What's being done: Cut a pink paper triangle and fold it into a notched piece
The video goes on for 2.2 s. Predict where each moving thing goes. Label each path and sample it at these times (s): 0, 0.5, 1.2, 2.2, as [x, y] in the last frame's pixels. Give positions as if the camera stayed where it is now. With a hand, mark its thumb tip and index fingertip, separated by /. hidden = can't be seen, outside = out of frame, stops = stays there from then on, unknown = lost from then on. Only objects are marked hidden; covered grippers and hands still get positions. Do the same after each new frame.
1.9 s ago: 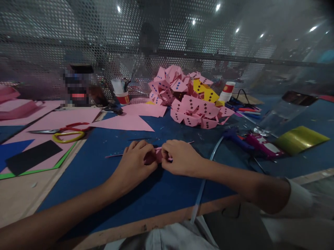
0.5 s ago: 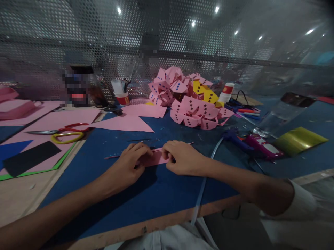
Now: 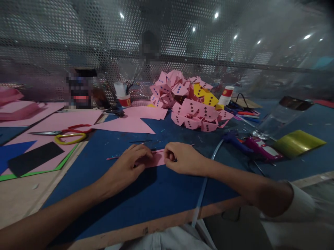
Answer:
left hand: [141, 166]/[152, 163] [143, 166]/[153, 164] [146, 162]/[153, 165] [146, 154]/[149, 155]
right hand: [168, 160]/[167, 160] [172, 161]/[167, 159] [167, 149]/[168, 150] [163, 146]/[161, 147]

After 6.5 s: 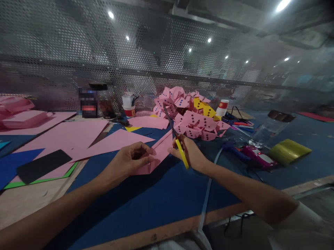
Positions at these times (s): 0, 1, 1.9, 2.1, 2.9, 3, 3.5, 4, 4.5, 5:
folded pink paper piece: [157, 154] [135, 132] [139, 136] [141, 138] stops
red and yellow handled scissors: [175, 137] [175, 150] [173, 154] stops
left hand: [156, 156]/[151, 155] [139, 137]/[132, 134] [142, 142]/[135, 136] [146, 146]/[137, 139] stops
right hand: [166, 151]/[175, 146] [173, 157]/[181, 156] [168, 163]/[179, 161] [167, 165]/[179, 163] [167, 166]/[179, 164] [168, 165]/[179, 164] [170, 164]/[180, 164] stops

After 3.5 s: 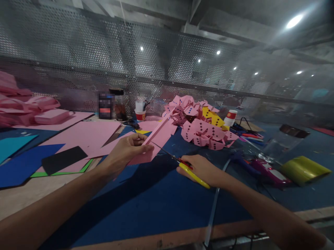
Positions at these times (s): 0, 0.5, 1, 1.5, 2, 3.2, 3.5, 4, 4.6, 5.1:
right hand: [177, 170]/[187, 171] [178, 170]/[187, 171] [178, 169]/[187, 171] [178, 170]/[187, 172] [178, 170]/[186, 173] [179, 170]/[186, 173] [180, 171]/[186, 174] [180, 171]/[186, 174] [182, 170]/[187, 173] [184, 169]/[187, 173]

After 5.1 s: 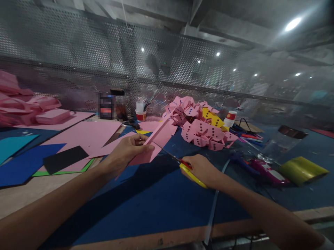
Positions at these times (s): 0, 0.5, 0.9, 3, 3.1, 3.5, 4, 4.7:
folded pink paper piece: [155, 143] [154, 143] [151, 140] [161, 167] [164, 166] [166, 170] stops
red and yellow handled scissors: [180, 162] [180, 161] [180, 161] [101, 142] stops
left hand: [157, 152]/[148, 144] [157, 149]/[146, 145] [154, 147]/[144, 140] [165, 171]/[161, 163] [165, 171]/[161, 163] [168, 171]/[164, 167] [171, 170]/[169, 165] [166, 171]/[167, 163]
right hand: [184, 169]/[187, 173] [182, 169]/[185, 170] [182, 168]/[184, 169] [179, 158]/[176, 157] [177, 171]/[176, 164] [176, 180]/[175, 174] [176, 177]/[175, 171] [179, 170]/[177, 172]

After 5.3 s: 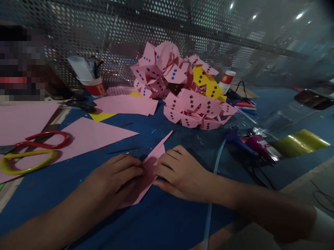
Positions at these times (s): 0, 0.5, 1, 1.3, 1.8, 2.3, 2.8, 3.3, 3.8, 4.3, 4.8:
left hand: [138, 175]/[146, 177] [137, 171]/[146, 171] [140, 167]/[145, 172] [141, 167]/[144, 172] [140, 174]/[147, 170] [142, 193]/[151, 183] [140, 195]/[152, 183] [141, 194]/[152, 184] [143, 194]/[153, 183] [143, 193]/[155, 182] [143, 191]/[154, 179]
right hand: [153, 183]/[158, 174] [155, 170]/[159, 173] [159, 169]/[161, 171] [153, 173]/[160, 172] [157, 169]/[163, 171] [158, 168]/[162, 171] stops

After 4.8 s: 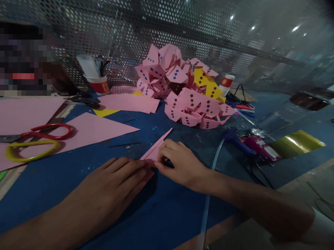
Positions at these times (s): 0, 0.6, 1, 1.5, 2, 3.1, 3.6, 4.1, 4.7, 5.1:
left hand: [142, 182]/[153, 173] [143, 179]/[154, 174] [141, 179]/[153, 174] [140, 178]/[151, 176] [141, 179]/[152, 175] [142, 180]/[148, 177] [139, 184]/[144, 184] stops
right hand: [157, 161]/[162, 164] [155, 161]/[162, 164] [162, 165]/[155, 168] [160, 168]/[157, 170] [167, 166]/[157, 167] [163, 168]/[152, 167] [161, 167]/[150, 166] [164, 167]/[153, 168] [167, 166]/[160, 169] [164, 167]/[153, 168]

